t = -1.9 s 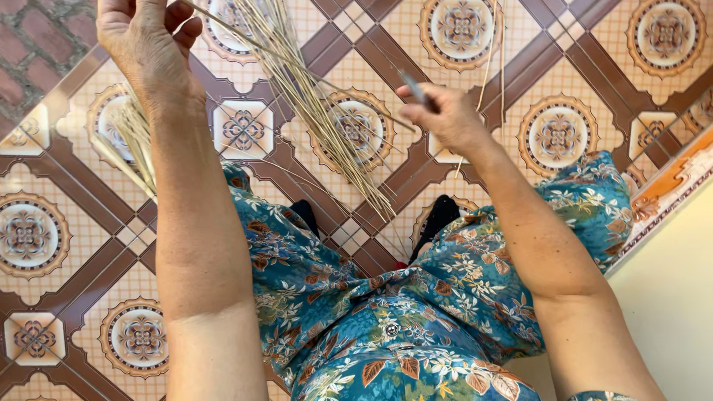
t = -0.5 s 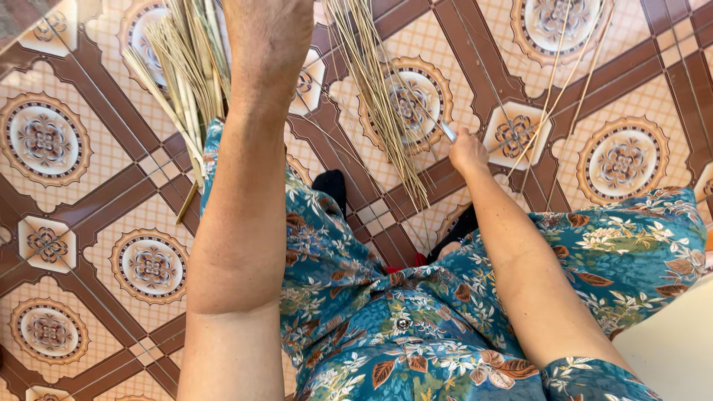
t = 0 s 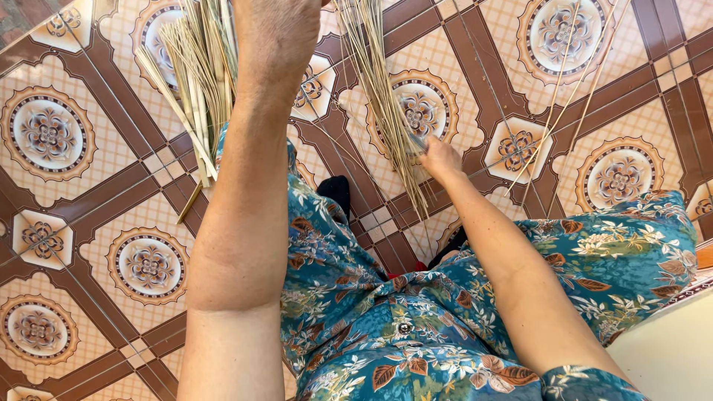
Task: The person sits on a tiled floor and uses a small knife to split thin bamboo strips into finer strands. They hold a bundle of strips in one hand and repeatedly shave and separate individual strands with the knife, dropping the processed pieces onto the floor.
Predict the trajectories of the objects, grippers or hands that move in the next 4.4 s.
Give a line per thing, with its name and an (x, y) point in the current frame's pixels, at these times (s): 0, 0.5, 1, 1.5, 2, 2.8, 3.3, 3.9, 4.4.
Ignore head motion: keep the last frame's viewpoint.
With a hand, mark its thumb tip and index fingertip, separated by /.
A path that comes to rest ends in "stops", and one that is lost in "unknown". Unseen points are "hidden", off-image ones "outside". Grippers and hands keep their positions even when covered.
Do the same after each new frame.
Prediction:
small black-handled knife: (423, 149) (502, 159) (591, 255) (528, 185) (568, 164) (554, 166) (496, 171) (502, 163) (575, 154)
thin bamboo strip: (356, 39) (384, 45) (465, 83) (396, 8) (464, 7) (555, 107) (483, 109) (432, 117) (385, 116)
right hand: (413, 151)/(421, 140) (475, 164)/(478, 172) (564, 218)/(562, 227) (497, 184)/(500, 175) (572, 128)/(562, 104) (562, 128)/(567, 88) (488, 135)/(491, 95) (497, 127)/(492, 98) (583, 108)/(573, 85)

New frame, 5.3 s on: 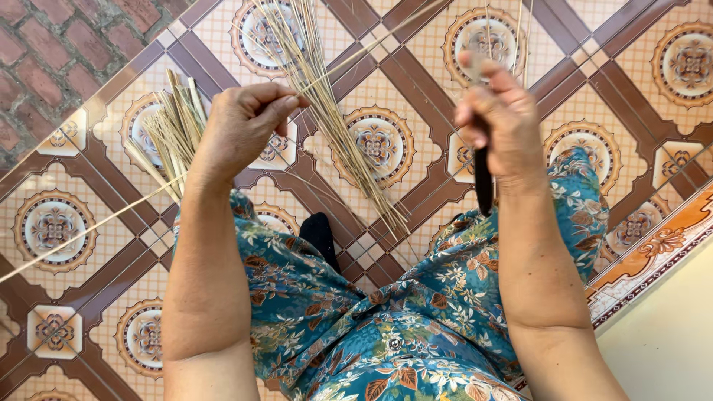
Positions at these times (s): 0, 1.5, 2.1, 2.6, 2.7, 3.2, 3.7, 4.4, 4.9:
small black-handled knife: (480, 134) (499, 98) (413, 149) (434, 132) (455, 122) (455, 135) (411, 140) (443, 120) (466, 119)
thin bamboo strip: (221, 151) (279, 144) (307, 129) (307, 139) (296, 142) (291, 126) (317, 126) (305, 126) (273, 135)
left hand: (295, 100)/(305, 104) (332, 122)/(340, 127) (348, 111)/(357, 117) (345, 120)/(356, 131) (339, 122)/(348, 133) (324, 104)/(333, 105) (357, 108)/(363, 107) (338, 110)/(346, 110) (314, 112)/(321, 114)
right hand: (474, 90)/(467, 60) (502, 58)/(494, 42) (395, 127)/(390, 78) (423, 102)/(415, 76) (447, 86)/(435, 66) (445, 94)/(449, 48) (395, 105)/(388, 79) (432, 85)/(428, 57) (465, 77)/(461, 39)

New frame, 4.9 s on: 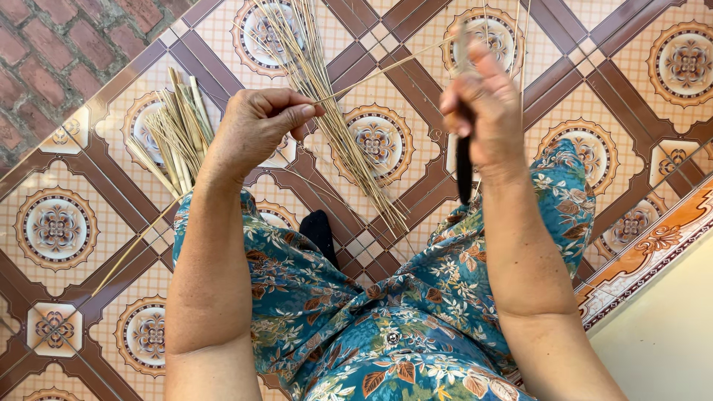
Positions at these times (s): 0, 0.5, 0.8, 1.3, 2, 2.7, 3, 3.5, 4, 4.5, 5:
small black-handled knife: (463, 116) (437, 119) (455, 111) (423, 136) (446, 115) (413, 135) (449, 116) (398, 153) (414, 132) (487, 104) (472, 104)
thin bamboo strip: (273, 131) (286, 131) (287, 131) (263, 131) (287, 131) (324, 124) (339, 97) (319, 93) (353, 102) (346, 92) (346, 95)
left hand: (313, 109)/(321, 111) (320, 116)/(326, 116) (315, 115)/(322, 117) (306, 105)/(315, 106) (328, 113)/(335, 115) (355, 109)/(367, 101) (325, 103)/(334, 105) (324, 86)/(331, 87) (352, 105)/(358, 100) (337, 104)/(343, 102) (334, 106)/(342, 103)
right hand: (462, 74)/(459, 37) (427, 84)/(416, 63) (450, 74)/(439, 54) (411, 104)/(408, 65) (441, 78)/(431, 60) (403, 104)/(396, 72) (433, 84)/(430, 46) (373, 123)/(363, 94) (399, 94)/(395, 69) (489, 52)/(485, 26) (470, 57)/(464, 32)

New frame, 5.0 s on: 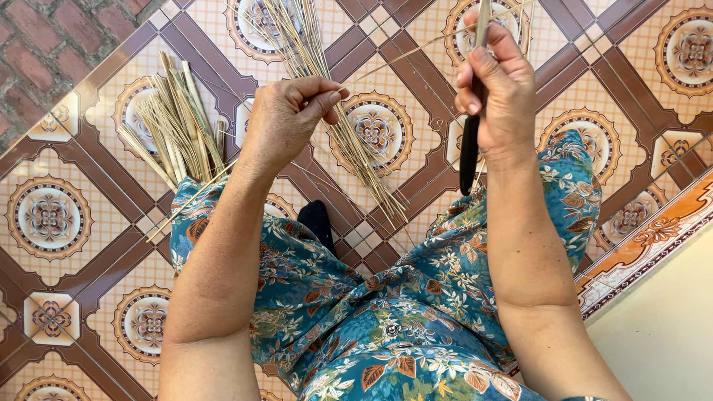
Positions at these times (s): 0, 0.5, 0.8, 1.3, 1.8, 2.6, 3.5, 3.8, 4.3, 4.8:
small black-handled knife: (476, 94) (479, 95) (456, 107) (467, 98) (395, 140) (410, 131) (470, 103) (436, 125) (489, 98) (474, 100)
thin bamboo strip: (348, 84) (352, 85) (355, 85) (368, 76) (395, 67) (406, 68) (405, 74) (408, 70) (399, 58) (402, 85)
left hand: (335, 94)/(344, 91) (339, 93)/(345, 90) (343, 94)/(349, 89) (336, 95)/(341, 86) (359, 91)/(366, 95) (359, 99)/(368, 102) (352, 102)/(363, 104) (351, 104)/(360, 105) (340, 98)/(352, 102) (353, 119)/(362, 125)
right hand: (475, 45)/(470, 18) (479, 45)/(472, 20) (454, 56)/(451, 36) (462, 58)/(457, 27) (372, 112)/(365, 80) (393, 102)/(385, 71) (461, 64)/(450, 42) (421, 92)/(414, 65) (490, 50)/(487, 9) (467, 61)/(460, 32)

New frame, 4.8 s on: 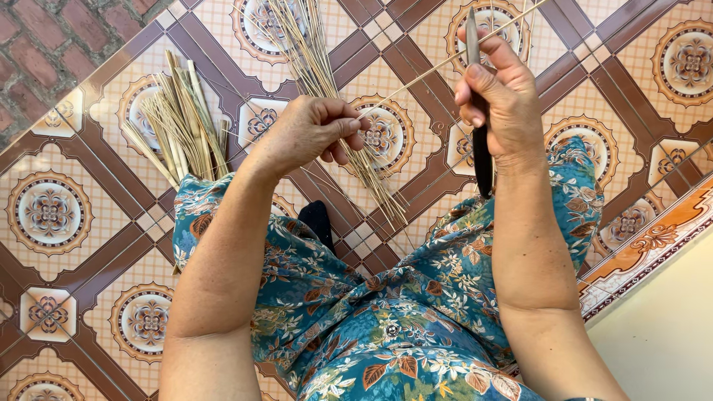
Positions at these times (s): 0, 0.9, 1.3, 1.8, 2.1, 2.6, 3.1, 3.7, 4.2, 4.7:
small black-handled knife: (478, 102) (404, 147) (406, 145) (417, 134) (467, 110) (461, 114) (492, 102) (455, 108) (423, 132) (461, 114)
thin bamboo strip: (407, 86) (403, 75) (405, 77) (404, 82) (399, 88) (397, 87) (390, 93) (397, 88) (388, 96) (375, 104)
left hand: (357, 118)/(366, 126) (368, 103)/(384, 95) (369, 104)/(383, 108) (369, 108)/(383, 111) (358, 114)/(370, 119) (350, 115)/(362, 124) (342, 119)/(354, 127) (381, 118)/(382, 96) (377, 100)/(389, 98) (361, 111)/(373, 114)
right hand: (472, 63)/(465, 35) (378, 122)/(369, 90) (385, 119)/(376, 93) (401, 112)/(388, 90) (450, 74)/(438, 57) (443, 79)/(435, 56) (487, 58)/(479, 40) (444, 70)/(435, 52) (405, 103)/(398, 75) (452, 76)/(440, 56)

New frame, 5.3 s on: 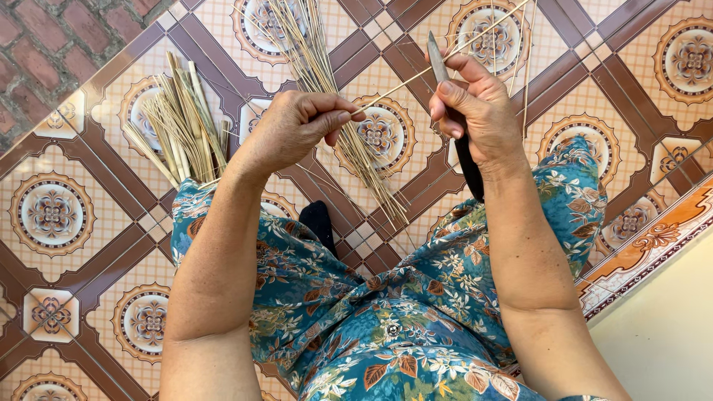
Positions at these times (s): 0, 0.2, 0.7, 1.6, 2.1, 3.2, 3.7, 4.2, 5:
small black-handled knife: (455, 117) (463, 114) (489, 103) (528, 96) (456, 113) (509, 94) (411, 140) (458, 113) (441, 123)
thin bamboo strip: (365, 107) (365, 107) (360, 110) (293, 82) (313, 100) (292, 114) (336, 101) (338, 102) (319, 110)
left hand: (350, 115)/(361, 118) (351, 115)/(362, 119) (336, 123)/(346, 123) (237, 109)/(250, 110) (260, 121)/(272, 122) (287, 118)/(297, 117) (331, 104)/(337, 101) (335, 105)/(339, 98) (310, 111)/(318, 106)
right hand: (448, 82)/(438, 60) (451, 78)/(447, 60) (488, 61)/(481, 44) (541, 43)/(544, 12) (445, 76)/(446, 43) (523, 41)/(518, 31) (392, 118)/(391, 78) (448, 75)/(447, 50) (429, 93)/(428, 60)

